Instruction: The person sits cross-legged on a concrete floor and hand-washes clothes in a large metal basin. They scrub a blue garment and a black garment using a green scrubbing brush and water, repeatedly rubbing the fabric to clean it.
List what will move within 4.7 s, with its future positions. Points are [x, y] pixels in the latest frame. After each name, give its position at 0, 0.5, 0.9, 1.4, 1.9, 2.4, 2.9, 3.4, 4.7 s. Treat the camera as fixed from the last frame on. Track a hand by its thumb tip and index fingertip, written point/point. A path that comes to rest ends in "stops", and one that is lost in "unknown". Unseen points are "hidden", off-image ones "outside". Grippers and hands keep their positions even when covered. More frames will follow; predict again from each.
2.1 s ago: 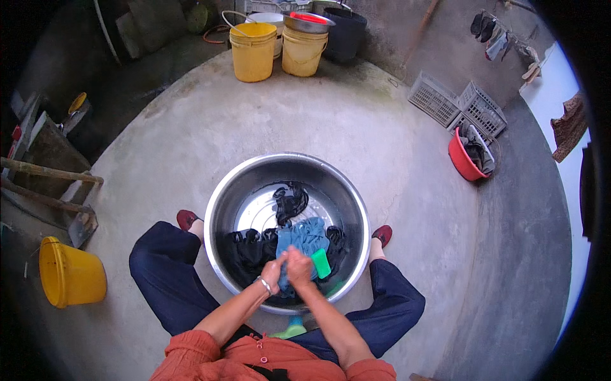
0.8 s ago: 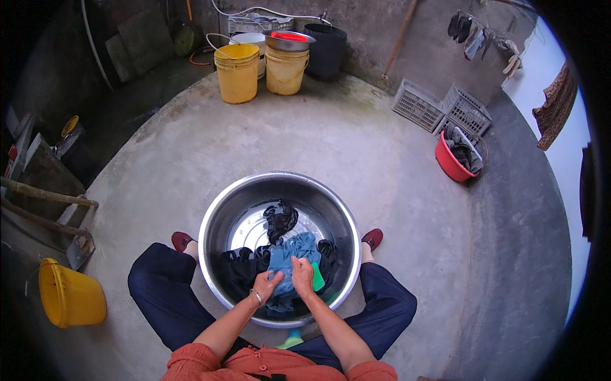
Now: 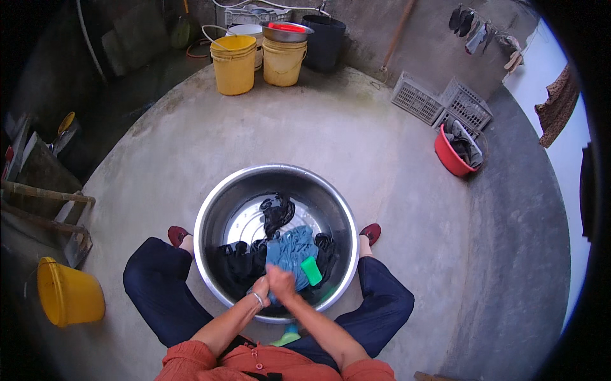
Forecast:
right hand: [267, 272]/[268, 271] [288, 260]/[287, 257] [280, 265]/[283, 270] [281, 274]/[284, 273] [266, 273]/[269, 275] [263, 284]/[267, 287] [291, 261]/[293, 258] [273, 268]/[276, 269] [258, 282]/[258, 278]

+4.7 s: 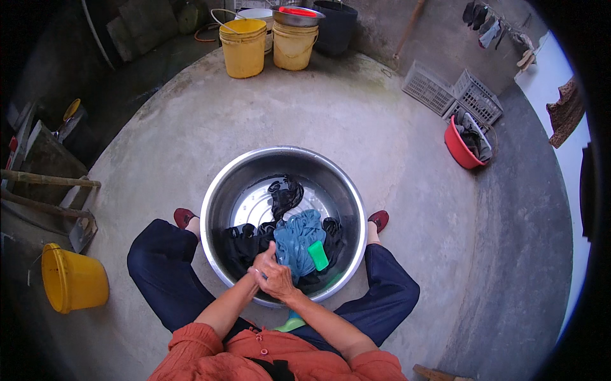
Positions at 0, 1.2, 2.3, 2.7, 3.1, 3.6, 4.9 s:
left hand: [275, 243]/[280, 257] [285, 255]/[280, 254] [284, 241]/[291, 251] [281, 247]/[279, 248] [283, 248]/[286, 258] [279, 252]/[281, 261] [285, 249]/[290, 259]
right hand: [266, 264]/[267, 261] [303, 244]/[305, 241] [286, 243]/[288, 251] [306, 239]/[307, 236] [279, 251]/[283, 256] [273, 257]/[277, 260] [286, 250]/[289, 256]

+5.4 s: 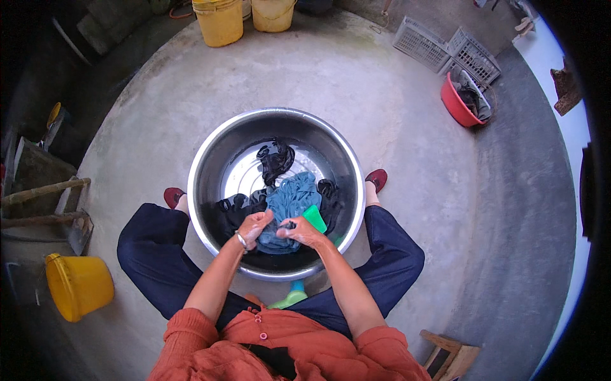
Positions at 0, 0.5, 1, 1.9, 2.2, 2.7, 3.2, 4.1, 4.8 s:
left hand: [273, 215]/[275, 223] [262, 205]/[272, 216] [279, 222]/[283, 230] [265, 206]/[269, 221] [270, 220]/[279, 224] [272, 210]/[275, 224] [273, 219]/[281, 224] [274, 223]/[280, 231] [266, 211]/[285, 220]
right hand: [280, 226]/[280, 227] [265, 237]/[268, 233] [275, 218]/[279, 226] [271, 223]/[273, 223] [264, 227]/[270, 234] [275, 219]/[279, 228] [270, 221]/[275, 227] [273, 218]/[279, 227] [285, 207]/[284, 215]

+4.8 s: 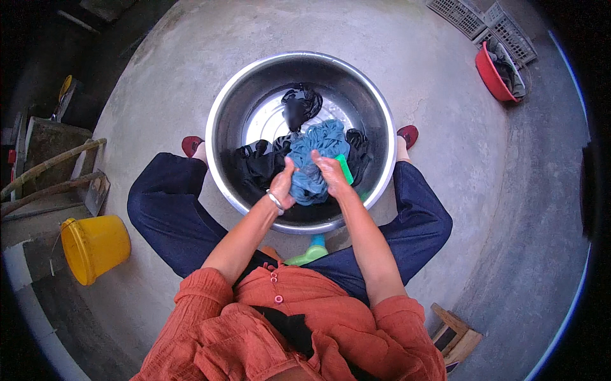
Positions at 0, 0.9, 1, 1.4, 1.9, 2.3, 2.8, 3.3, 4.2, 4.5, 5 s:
left hand: [291, 158]/[310, 169] [301, 165]/[307, 171] [290, 157]/[298, 160] [288, 162]/[292, 170] [305, 176]/[310, 180] [298, 177]/[297, 178] [294, 160]/[299, 170] [302, 173]/[297, 188] [285, 155]/[283, 175] [281, 169]/[292, 174] [295, 167]/[294, 168]
right hand: [311, 154]/[310, 163] [307, 165]/[312, 171] [308, 179]/[312, 171] [276, 187]/[280, 182] [307, 152]/[313, 167] [311, 184]/[311, 176] [284, 178]/[290, 181] [277, 181]/[283, 186] [270, 201]/[273, 193] [274, 192]/[280, 183] [310, 175]/[315, 173]

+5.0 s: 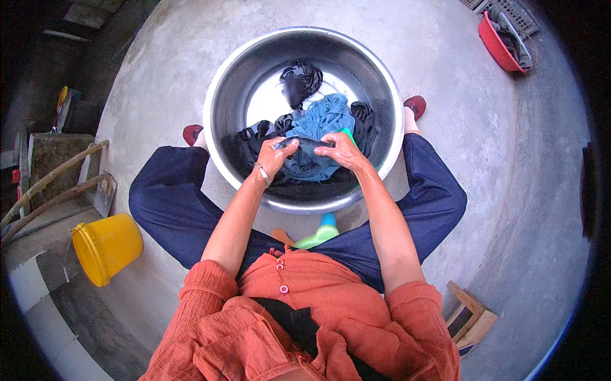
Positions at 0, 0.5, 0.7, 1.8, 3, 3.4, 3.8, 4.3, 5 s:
green soap bar: [348, 137] [348, 137] [348, 137] [348, 137] [342, 140] [344, 141] [324, 134] [304, 148] [304, 147]
left hand: [298, 145]/[297, 147] [298, 140]/[306, 152] [296, 150]/[303, 149] [301, 151]/[309, 152] [245, 150]/[250, 147] [283, 171]/[272, 161] [274, 165]/[275, 157] [292, 168]/[293, 155] [261, 154]/[265, 149]
right hand: [314, 152]/[320, 150] [294, 148]/[297, 150] [288, 155]/[290, 155] [303, 145]/[305, 148] [341, 155]/[352, 131] [342, 150]/[350, 136] [323, 132]/[328, 123] [307, 155]/[309, 145] [310, 147]/[313, 140]

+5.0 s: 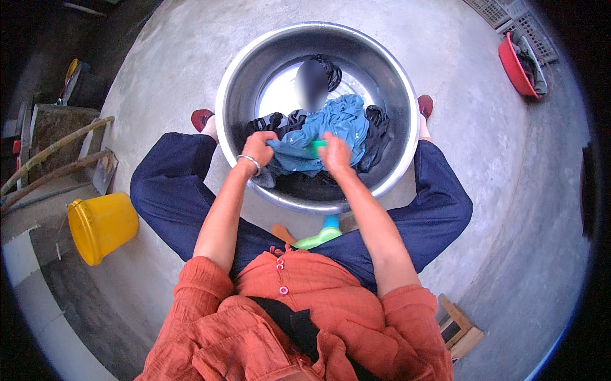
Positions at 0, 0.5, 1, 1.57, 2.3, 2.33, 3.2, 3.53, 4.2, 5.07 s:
blue garment: [320, 134] [314, 139] [306, 135] [305, 138] [305, 134] [307, 134] [304, 131] [306, 129] [315, 132] [319, 126]
green soap bar: [319, 148] [327, 147] [337, 147] [330, 143] [297, 157] [294, 161] [339, 155] [314, 154] [311, 178] [328, 157]
left hand: [270, 148]/[275, 143] [267, 136]/[262, 133] [316, 163]/[308, 159] [301, 149]/[303, 152] [281, 131]/[281, 138] [283, 131]/[283, 136] [260, 134]/[256, 126] [297, 157]/[291, 149] [304, 148]/[312, 150] [291, 145]/[312, 147]
right hand: [320, 146]/[324, 140] [326, 146]/[331, 138] [340, 150]/[347, 142] [328, 152]/[329, 148] [314, 155]/[318, 149] [303, 162]/[306, 157] [337, 155]/[337, 159] [313, 157]/[311, 160] [308, 163]/[306, 157] [321, 155]/[322, 155]

